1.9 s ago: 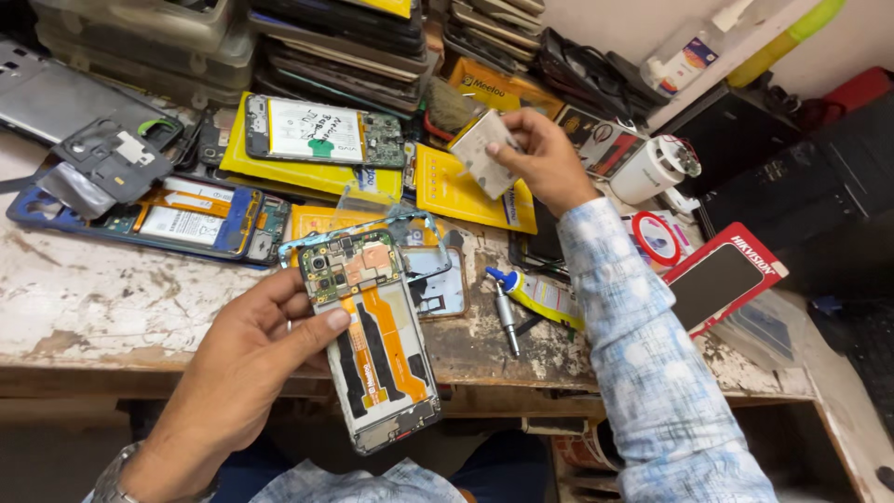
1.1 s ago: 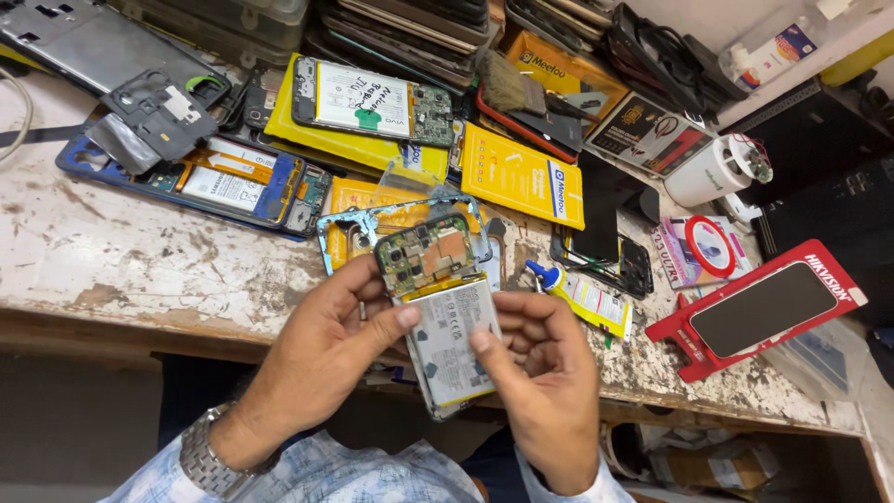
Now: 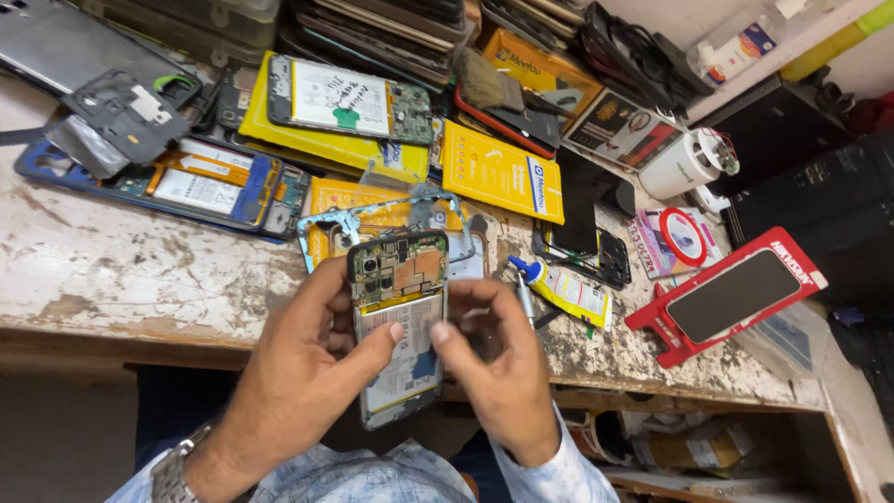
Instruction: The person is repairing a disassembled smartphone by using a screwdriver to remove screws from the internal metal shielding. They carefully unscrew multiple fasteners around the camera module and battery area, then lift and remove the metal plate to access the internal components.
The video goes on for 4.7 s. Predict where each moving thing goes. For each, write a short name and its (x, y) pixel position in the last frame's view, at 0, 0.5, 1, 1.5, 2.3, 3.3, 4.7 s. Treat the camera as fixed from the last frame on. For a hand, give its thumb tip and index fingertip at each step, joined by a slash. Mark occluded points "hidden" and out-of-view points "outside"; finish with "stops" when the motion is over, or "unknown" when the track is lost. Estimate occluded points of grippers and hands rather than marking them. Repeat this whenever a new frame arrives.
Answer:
opened smartphone body: (400, 328) (410, 337) (408, 340) (373, 347) (235, 338) (251, 317) (341, 295)
silver phone battery: (401, 352) (407, 364) (404, 366) (373, 372) (250, 362) (272, 335) (351, 305)
black and blue phone midframe: (384, 235) (384, 235) (384, 235) (384, 235) (384, 235) (417, 161) (382, 280)
left hand: (395, 333)/(392, 281) (405, 349)/(404, 289) (406, 354)/(399, 285) (367, 350)/(364, 280) (231, 350)/(201, 273) (245, 319)/(208, 260) (338, 317)/(325, 260)
right hand: (439, 333)/(452, 296) (441, 309)/(453, 269) (441, 308)/(449, 270) (417, 336)/(428, 269) (416, 325)/(423, 268) (459, 235)/(465, 161) (379, 341)/(366, 291)

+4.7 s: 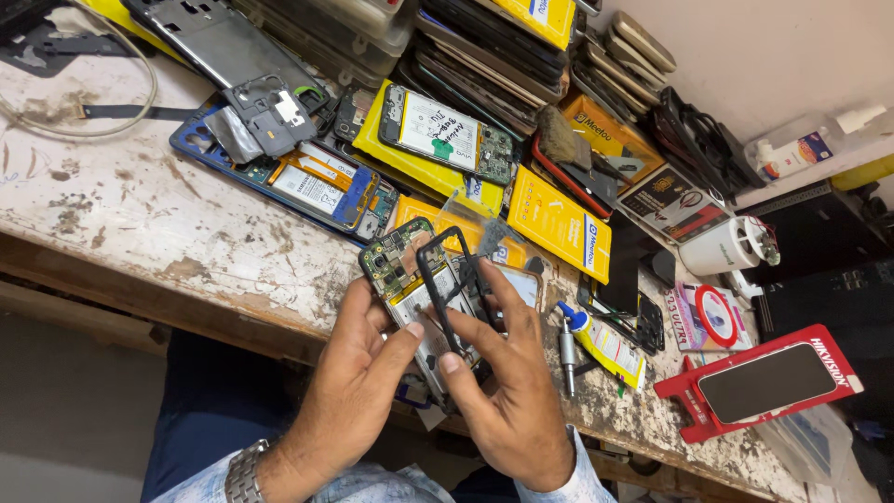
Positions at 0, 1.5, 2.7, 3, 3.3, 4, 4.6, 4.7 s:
opened smartphone body: (419, 310) (446, 309) (477, 303) (474, 306) (472, 301) (439, 302) (408, 305) (395, 307)
silver phone battery: (426, 321) (450, 320) (486, 318) (483, 321) (481, 315) (451, 319) (413, 328) (395, 324)
black and blue phone midframe: (464, 305) (472, 301) (486, 304) (498, 304) (480, 301) (447, 296) (414, 306) (402, 313)
left hand: (414, 330)/(410, 275) (432, 342)/(435, 279) (455, 342)/(467, 280) (454, 338)/(464, 272) (446, 336)/(459, 271) (426, 319)/(420, 253) (437, 327)/(409, 244) (436, 335)/(409, 248)
right hand: (447, 359)/(445, 311) (452, 355)/(453, 310) (471, 364)/(482, 310) (470, 359)/(484, 305) (465, 357)/(470, 308) (485, 345)/(517, 283) (437, 410)/(470, 336) (435, 422)/(459, 345)

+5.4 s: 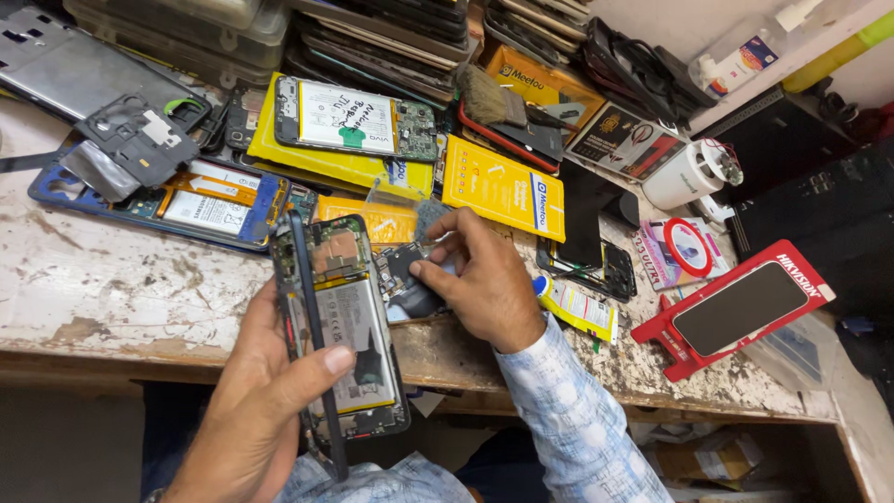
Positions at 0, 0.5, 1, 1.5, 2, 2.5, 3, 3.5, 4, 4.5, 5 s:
opened smartphone body: (345, 328) (342, 327) (361, 342) (365, 356) (363, 357) (370, 355) (369, 356) (383, 363) (377, 370) (374, 347) (372, 329)
silver phone battery: (352, 347) (351, 347) (365, 365) (363, 381) (360, 383) (366, 379) (365, 377) (383, 386) (374, 393) (375, 368) (375, 350)
black and blue phone midframe: (317, 342) (311, 350) (341, 361) (363, 366) (361, 367) (369, 364) (368, 359) (383, 366) (377, 372) (374, 347) (372, 329)
black motherboard shield plate: (405, 270) (454, 233) (431, 269) (379, 289) (368, 291) (383, 291) (378, 291) (387, 293) (389, 299) (383, 271) (376, 252)
left hand: (340, 357)/(315, 264) (336, 378)/(318, 261) (374, 400)/(338, 268) (397, 411)/(344, 278) (398, 413)/(352, 282) (411, 414)/(355, 284) (409, 404)/(343, 270) (333, 318)/(361, 315) (333, 317)/(357, 314) (320, 297)/(351, 291) (314, 277)/(344, 272)
right hand: (416, 271)/(436, 238) (491, 236)/(495, 209) (477, 264)/(472, 235) (414, 281)/(407, 253) (407, 290)/(405, 247) (403, 285)/(402, 255) (415, 274)/(402, 250) (426, 273)/(416, 244) (439, 269)/(429, 276) (432, 290)/(423, 289) (429, 302)/(415, 299)

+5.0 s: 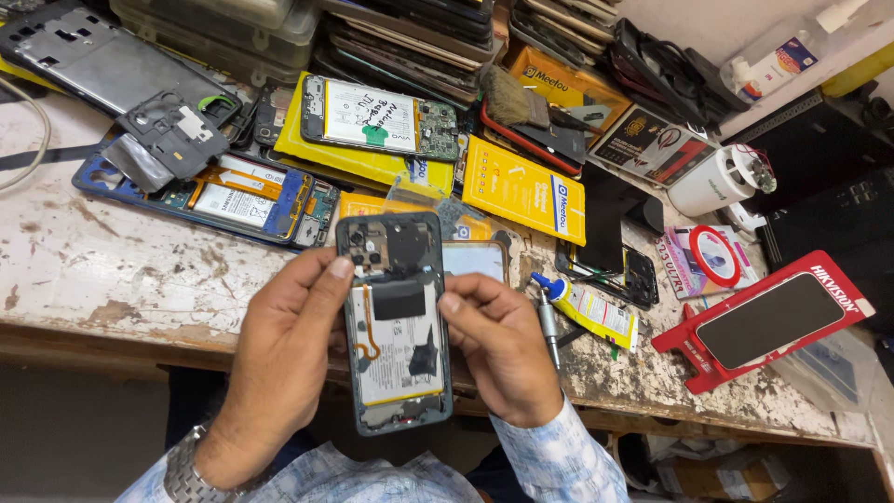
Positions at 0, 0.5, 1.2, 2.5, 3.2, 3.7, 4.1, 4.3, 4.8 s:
opened smartphone body: (395, 323) (387, 293) (384, 277) (405, 272) (453, 242) (449, 246) (455, 246) (449, 246) (447, 253)
silver phone battery: (398, 344) (391, 314) (389, 298) (408, 290) (449, 260) (446, 262) (452, 262) (446, 264) (444, 271)
black and blue phone midframe: (395, 323) (387, 293) (384, 277) (405, 272) (453, 242) (449, 246) (455, 246) (449, 246) (447, 253)
black motherboard shield plate: (402, 247) (388, 214) (385, 197) (407, 190) (478, 175) (474, 180) (481, 180) (473, 181) (469, 183)
left hand: (341, 270)/(371, 267) (329, 238)/(356, 238) (325, 221)/(353, 227) (358, 212)/(376, 197) (421, 341)/(427, 303) (408, 329)/(423, 302) (406, 329)/(424, 298) (398, 326)/(419, 295) (392, 307)/(406, 292)
right hand: (452, 299)/(439, 296) (451, 321)/(436, 321) (456, 358)/(443, 349) (465, 331)/(442, 316) (487, 309)/(476, 288) (483, 311)/(473, 290) (484, 311)/(474, 291) (480, 313)/(470, 292) (480, 319)/(470, 297)

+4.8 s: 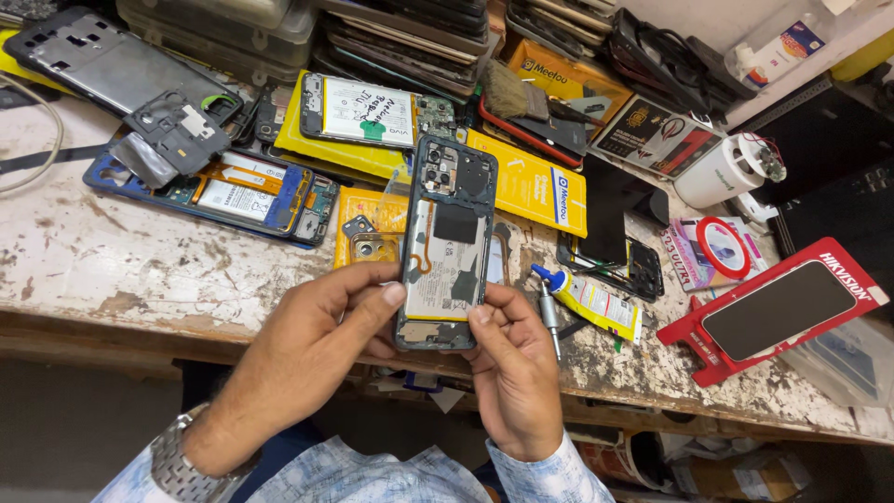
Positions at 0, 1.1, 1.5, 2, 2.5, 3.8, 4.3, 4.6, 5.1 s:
opened smartphone body: (447, 245) (414, 281) (412, 288) (390, 303) (393, 310) (411, 347) (397, 337) (378, 335) (358, 323)
silver phone battery: (444, 263) (415, 301) (413, 308) (392, 324) (391, 331) (405, 367) (395, 357) (380, 358) (361, 343)
black and blue phone midframe: (447, 245) (414, 281) (412, 288) (390, 303) (393, 310) (411, 347) (397, 337) (378, 335) (358, 323)
black motherboard shield plate: (468, 175) (424, 203) (421, 210) (397, 225) (410, 232) (440, 276) (418, 264) (387, 261) (363, 244)
left hand: (392, 298)/(407, 284) (366, 242)/(387, 246) (345, 222)/(376, 230) (326, 198)/(358, 220) (367, 265)/(386, 254) (399, 304)/(418, 292) (374, 295)/(393, 279) (342, 297)/(361, 276) (344, 318)/(331, 245)
right hand: (481, 311)/(472, 289) (458, 338)/(447, 315) (458, 347)/(445, 323) (441, 360)/(432, 334) (461, 346)/(442, 321) (485, 246)/(465, 250) (463, 282)/(452, 279) (447, 292)/(431, 279) (418, 344)/(420, 313)

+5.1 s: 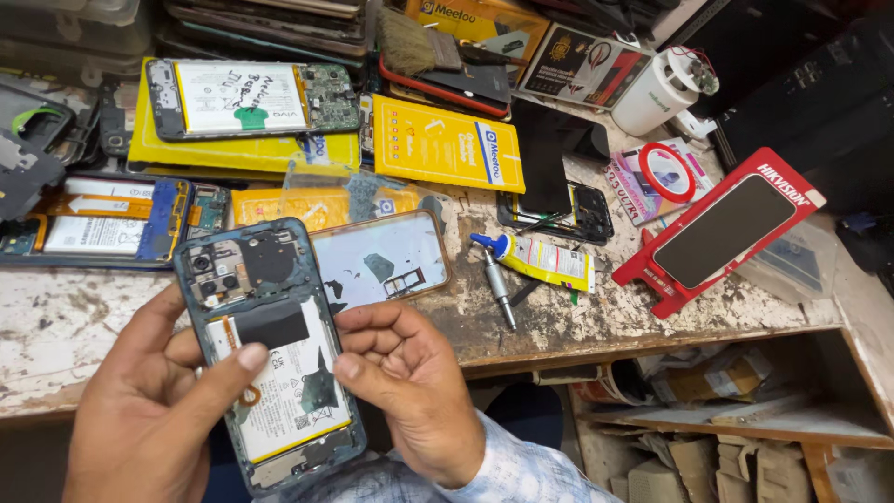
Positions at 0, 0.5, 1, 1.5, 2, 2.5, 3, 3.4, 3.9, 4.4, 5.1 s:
opened smartphone body: (271, 355) (245, 322) (236, 313) (226, 302) (222, 299) (243, 298) (250, 303) (256, 303) (256, 301) (263, 305) (270, 307)
silver phone battery: (279, 377) (250, 342) (241, 335) (235, 329) (233, 328) (244, 321) (252, 325) (259, 325) (257, 324) (263, 330) (268, 332)
black and blue phone midframe: (271, 355) (245, 322) (236, 313) (226, 302) (222, 299) (243, 298) (250, 303) (256, 303) (256, 301) (263, 305) (270, 307)
black motherboard shield plate: (258, 263) (243, 228) (237, 224) (230, 226) (229, 220) (249, 220) (259, 223) (267, 227) (267, 224) (276, 225) (284, 230)
silver precision screwdriver: (499, 288) (497, 283) (526, 297) (458, 273) (455, 308) (477, 292) (513, 287) (477, 294) (469, 309) (444, 271) (410, 275)
pale blue phone back cover with brown rim: (366, 264) (366, 264) (366, 264) (366, 264) (366, 264) (364, 280) (374, 282) stops
left hand: (252, 354)/(222, 268) (228, 314)/(135, 221) (224, 308)/(121, 219) (217, 300)/(114, 210) (221, 302)/(117, 211) (234, 298)/(140, 203) (242, 304)/(177, 212) (247, 298)/(209, 217) (257, 304)/(236, 236) (279, 304)/(288, 278) (284, 302)/(287, 288)
right hand: (347, 364)/(345, 326) (477, 288)/(488, 265) (519, 277)/(505, 264) (425, 293)/(425, 268) (450, 320)/(421, 295) (435, 316)/(437, 267) (469, 285)/(486, 258) (453, 295)/(490, 249) (444, 313)/(476, 262) (419, 271)/(458, 218) (376, 283)/(418, 225)

